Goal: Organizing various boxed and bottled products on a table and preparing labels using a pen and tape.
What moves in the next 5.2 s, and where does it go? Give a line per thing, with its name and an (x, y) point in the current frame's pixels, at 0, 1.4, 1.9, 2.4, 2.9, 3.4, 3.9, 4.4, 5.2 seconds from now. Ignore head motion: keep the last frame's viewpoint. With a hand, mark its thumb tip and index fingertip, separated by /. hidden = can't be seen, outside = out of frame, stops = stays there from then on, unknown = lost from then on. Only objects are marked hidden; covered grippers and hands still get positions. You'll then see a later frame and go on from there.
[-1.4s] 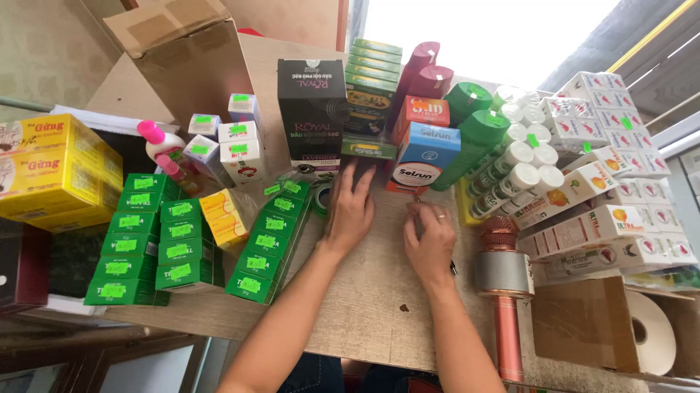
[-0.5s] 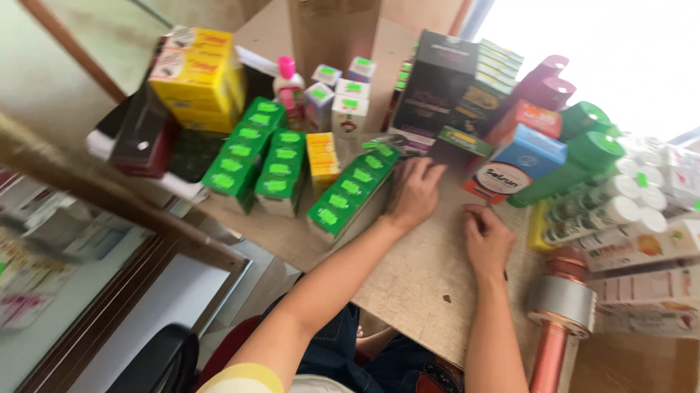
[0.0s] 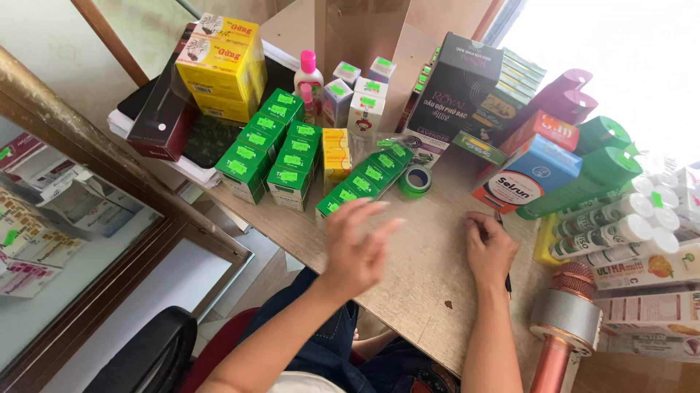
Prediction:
plastic-wrapped pack of small yellow boxes: (337, 155) (192, 92) (209, 129) (189, 154) (197, 149) stops
wrapped row of green boxes: (364, 181) (364, 181) (364, 181) (364, 181) (365, 187) (307, 166) (308, 171) stops
green tape roll: (415, 181) (415, 181) (415, 181) (415, 181) (415, 181) (415, 181) (414, 187) (465, 234) (460, 228)
left hand: (384, 235)/(396, 218) (192, 81)/(115, 21) (245, 127)/(175, 81) (265, 148)/(232, 115) (406, 209)/(420, 180) (344, 187)/(365, 159) (412, 214)/(410, 188) (461, 254)/(480, 217) (452, 200)/(450, 158)
right hand: (471, 220)/(473, 214) (468, 223)/(470, 215) (468, 222)/(470, 214) (469, 220)/(471, 214) (472, 224)/(472, 217) (469, 227)/(469, 219) (472, 230)/(472, 222) (495, 224)/(499, 213) (486, 225)/(491, 212)

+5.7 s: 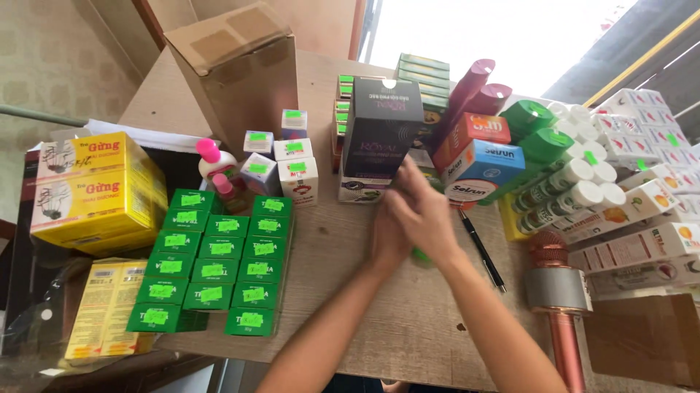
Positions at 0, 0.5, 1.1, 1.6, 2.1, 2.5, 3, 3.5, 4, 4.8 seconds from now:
small flat green box: (424, 167) (395, 160) (395, 168) (402, 183) (409, 210) (418, 210) (430, 215) stops
tall black and white Royal shampoo box: (380, 139) (337, 128) (341, 129) (341, 129) (344, 128) (360, 143) (399, 192) (364, 219) (371, 230) (372, 222)
left hand: (418, 207)/(409, 188) (395, 191)/(380, 172) (399, 197)/(368, 161) (394, 199)/(376, 162) (364, 172)/(312, 154) (369, 182)/(323, 167) (380, 210)/(335, 160) (326, 217)/(338, 189) (344, 239)/(340, 195) (343, 231)/(344, 201)
right hand: (390, 193)/(403, 148) (379, 184)/(385, 148) (413, 193)/(402, 159) (427, 210)/(417, 182) (446, 228)/(431, 215) (445, 230)/(435, 220) (407, 266)/(418, 211) (382, 290)/(387, 224) (396, 287)/(382, 226) (396, 275)/(384, 223)

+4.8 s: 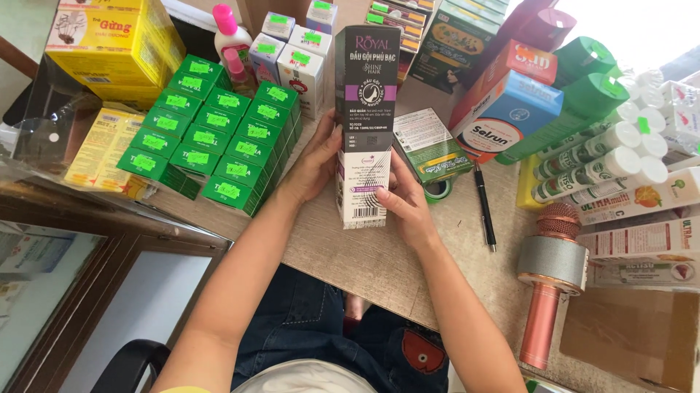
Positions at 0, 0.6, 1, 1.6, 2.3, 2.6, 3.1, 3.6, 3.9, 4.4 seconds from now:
tall black and white Royal shampoo box: (367, 128) (377, 128) (375, 140) (372, 138) (365, 137) (370, 130) stops
left hand: (338, 130)/(350, 108) (340, 137)/(351, 109) (347, 152)/(357, 123) (354, 153)/(356, 116) (357, 163)/(343, 106) (361, 167)/(340, 98) (336, 136)/(363, 128) (325, 130)/(356, 123) stops
right hand: (377, 192)/(384, 145) (406, 181)/(390, 154) (405, 178)/(380, 170) (397, 179)/(374, 174) (394, 173)/(370, 158) (393, 193)/(380, 149) (348, 211)/(406, 149) (356, 202)/(398, 152) (355, 202)/(398, 151) (362, 197)/(395, 152)

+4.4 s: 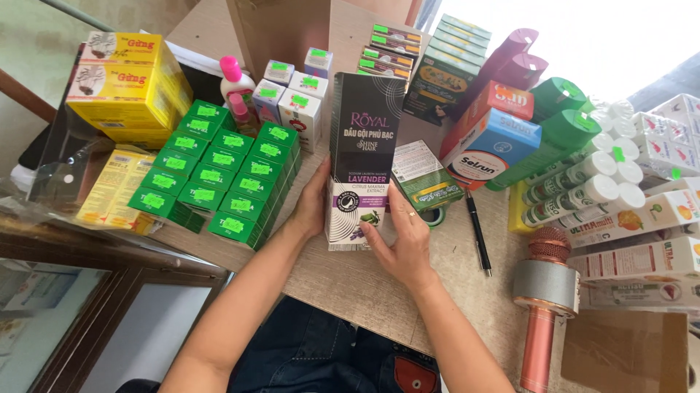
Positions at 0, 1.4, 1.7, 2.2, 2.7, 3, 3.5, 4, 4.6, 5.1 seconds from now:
right hand: (361, 223)/(390, 179) (376, 213)/(392, 183) (375, 212)/(392, 182) (374, 212)/(391, 182) (376, 211)/(392, 181) (376, 211)/(392, 182) (376, 210)/(391, 181) (394, 204)/(389, 183) (384, 210)/(386, 189) (379, 211)/(386, 186)

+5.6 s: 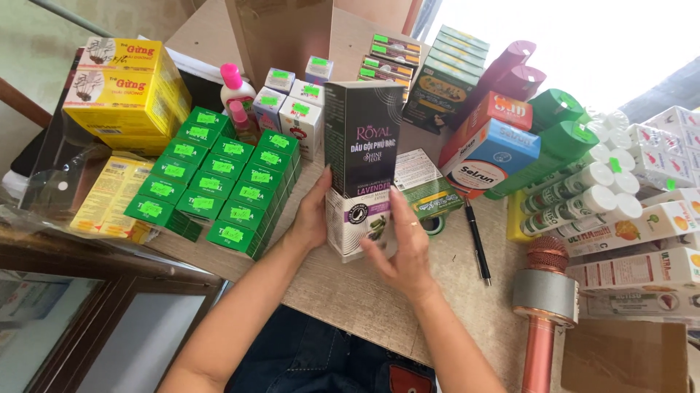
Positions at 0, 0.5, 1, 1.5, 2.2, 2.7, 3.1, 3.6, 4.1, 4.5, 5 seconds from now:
tall black and white Royal shampoo box: (362, 169) (367, 167) (389, 163) (390, 181) (395, 183) (396, 183) (397, 182) (383, 171) (369, 166) (366, 162) (376, 157)
left hand: (326, 171)/(355, 166) (328, 181)/(353, 155) (345, 190)/(352, 155) (355, 203)/(358, 153) (362, 207)/(364, 157) (366, 207)/(361, 156) (367, 207)/(362, 157) (347, 190)/(349, 144) (328, 172)/(345, 154) (327, 171)/(332, 143) (333, 182)/(354, 156)
right hand: (362, 236)/(397, 189) (364, 243)/(389, 188) (419, 223)/(394, 206) (424, 210)/(382, 200) (421, 207)/(384, 201) (421, 208)/(390, 201) (421, 206)/(388, 200) (405, 238)/(378, 204) (379, 248)/(374, 192) (376, 235)/(390, 186) (396, 225)/(383, 193)

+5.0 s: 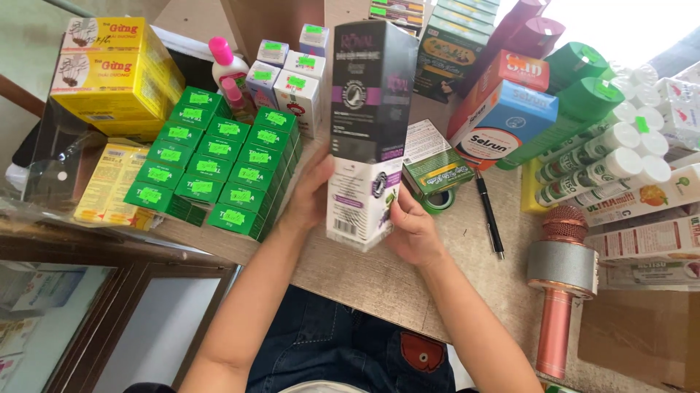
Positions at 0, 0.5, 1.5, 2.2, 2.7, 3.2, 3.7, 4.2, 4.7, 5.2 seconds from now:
tall black and white Royal shampoo box: (370, 134) (388, 144) stops
left hand: (325, 162)/(347, 135) (357, 194)/(360, 127) stops
right hand: (393, 205)/(379, 172) (418, 180)/(373, 172) stops

